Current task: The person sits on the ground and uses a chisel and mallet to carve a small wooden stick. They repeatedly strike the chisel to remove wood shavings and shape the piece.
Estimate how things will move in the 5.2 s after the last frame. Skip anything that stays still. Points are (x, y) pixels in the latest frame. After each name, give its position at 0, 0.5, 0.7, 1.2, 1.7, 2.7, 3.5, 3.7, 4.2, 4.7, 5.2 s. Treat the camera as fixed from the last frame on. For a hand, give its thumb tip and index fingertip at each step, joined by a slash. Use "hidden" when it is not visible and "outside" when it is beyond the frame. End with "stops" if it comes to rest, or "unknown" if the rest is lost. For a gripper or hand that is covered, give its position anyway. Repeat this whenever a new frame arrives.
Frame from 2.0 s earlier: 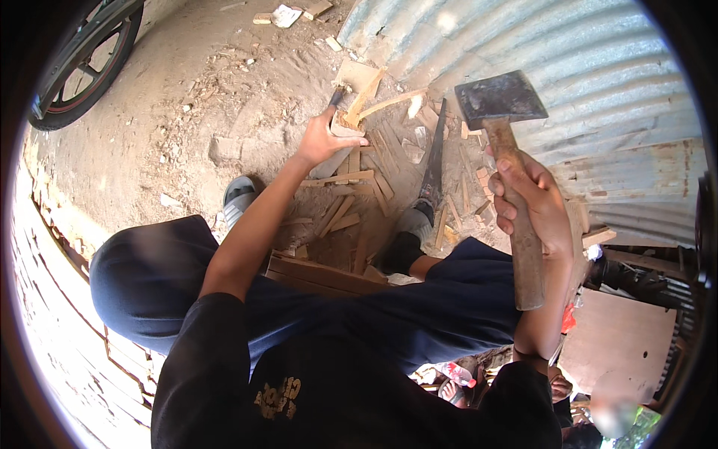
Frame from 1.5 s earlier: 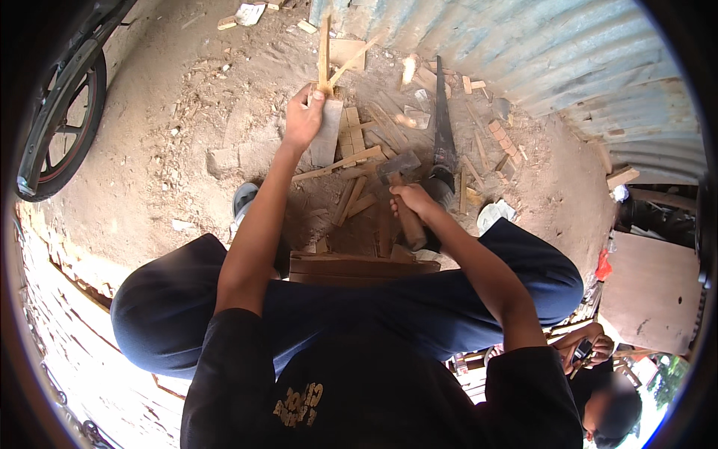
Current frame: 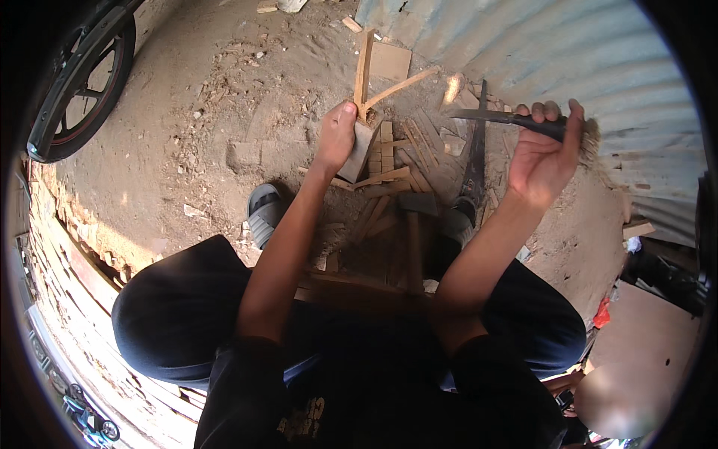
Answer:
dark chisel with frayed handle end: (527, 121) (525, 173) (470, 161) (440, 162) (499, 130) (426, 61) (392, 78) (396, 88) (385, 77) (385, 50) (400, 54)
long wooden block with protruding strip: (358, 145) (378, 145) (372, 142) (357, 138) (370, 144) (366, 145) (359, 154) stops
thin wood strip: (401, 86) (436, 97) (414, 103) (423, 128) hidden hidden hidden hidden hidden hidden hidden
left hand: (353, 101)/(351, 123) (384, 112)/(383, 111) (370, 106)/(374, 116) (352, 98)/(362, 103) (372, 105)/(374, 112) (373, 116)/(365, 96) (356, 88)/(380, 93) (360, 91)/(382, 97) (401, 86)/(384, 77) (409, 63)/(404, 70) (417, 57)/(402, 89)
right hand: (573, 116)/(559, 104) (537, 121)/(533, 123) (447, 113)/(454, 112) (450, 124)/(452, 123) (518, 101)/(518, 99) outside outside/(371, 4) outside/(389, 9) outside outside (405, 212)/(417, 216)

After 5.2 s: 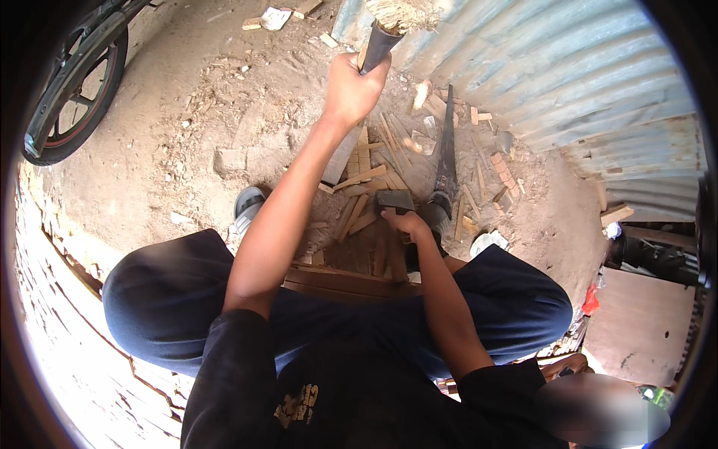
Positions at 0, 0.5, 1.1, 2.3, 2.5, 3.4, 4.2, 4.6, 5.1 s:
hatchet with wooden handle: (396, 228) (418, 192) (552, 100) (674, 196) (556, 132) (692, 192) hidden (502, 137) (492, 150)
dark chisel with frayed handle end: (374, 56) (374, 47) (382, 58) (375, 64) (377, 59) (394, 65) (395, 65) (379, 63) (371, 52)
left hand: (387, 58)/(376, 85) (382, 55)/(375, 77) (389, 64)/(382, 86) (396, 66)/(378, 91) (396, 65)/(380, 90) (404, 76)/(395, 89) (409, 74)/(400, 88) (397, 69)/(386, 84) (398, 49)/(379, 73)
right hand: (384, 210)/(396, 215) (404, 166)/(402, 172) (504, 56)/(503, 69) unknown

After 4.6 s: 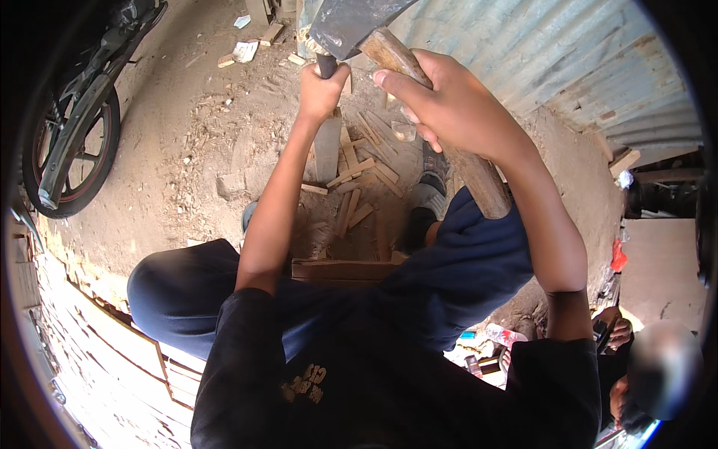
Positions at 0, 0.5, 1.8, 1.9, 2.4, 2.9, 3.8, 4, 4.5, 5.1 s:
hatchet with wooden handle: (421, 90) (414, 105) (397, 219) stops
dark chisel with frayed handle end: (326, 67) (315, 61) (292, 72) (289, 71) (247, 92) (278, 64) (299, 180) (303, 179) (356, 162) (258, 132)
long wooden block with protruding strip: (328, 141) (328, 141) (328, 141) (328, 141) (329, 134) (330, 147) (437, 102) (453, 102) (462, 114) (379, 115)
flat scored wood offcut: (348, 152) (348, 152) (348, 152) (348, 152) (348, 152) (348, 152) (348, 152) (348, 152) (368, 134) (383, 131)
left hand: (343, 68)/(337, 84) (337, 51)/(328, 76) (289, 59)/(310, 69) (286, 61)/(308, 72) (243, 79)/(259, 99) (281, 45)/(293, 56) (315, 191)/(301, 177) (323, 178)/(307, 170) (365, 161)/(359, 163) (269, 141)/(262, 136)
right hand: (380, 79)/(404, 95) (393, 53)/(397, 89) (353, 165)/(376, 137) (324, 140)/(353, 109) (308, 117)/(324, 109) (311, 132)/(317, 114) (470, 79)/(473, 79) (491, 82)/(497, 87) (501, 93)/(509, 99) (397, 81)/(404, 90)

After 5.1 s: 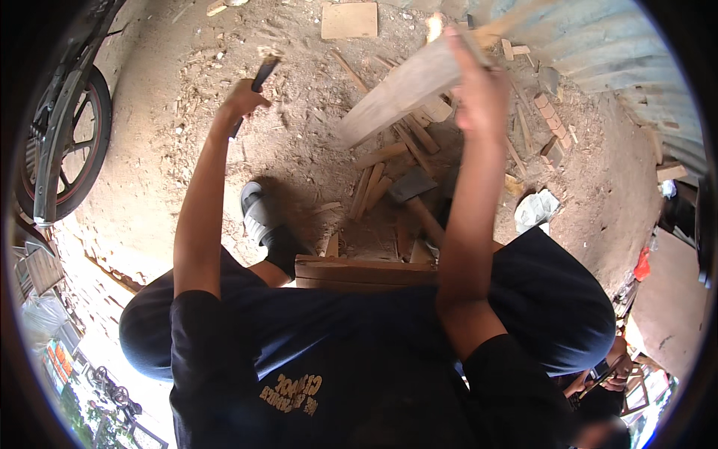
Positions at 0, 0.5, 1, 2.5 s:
dark chisel with frayed handle end: (254, 92) (161, 127) (169, 165) (298, 131)
long wooden block with protruding strip: (413, 83) (298, 110) (277, 161) (294, 159)
left hand: (268, 102)/(260, 95) (166, 142)/(158, 138) (181, 173)/(166, 175) (301, 156)/(294, 139)
right hand: (445, 35)/(453, 47) (304, 46)/(318, 62) (291, 149)/(303, 166) (402, 213)/(407, 214)

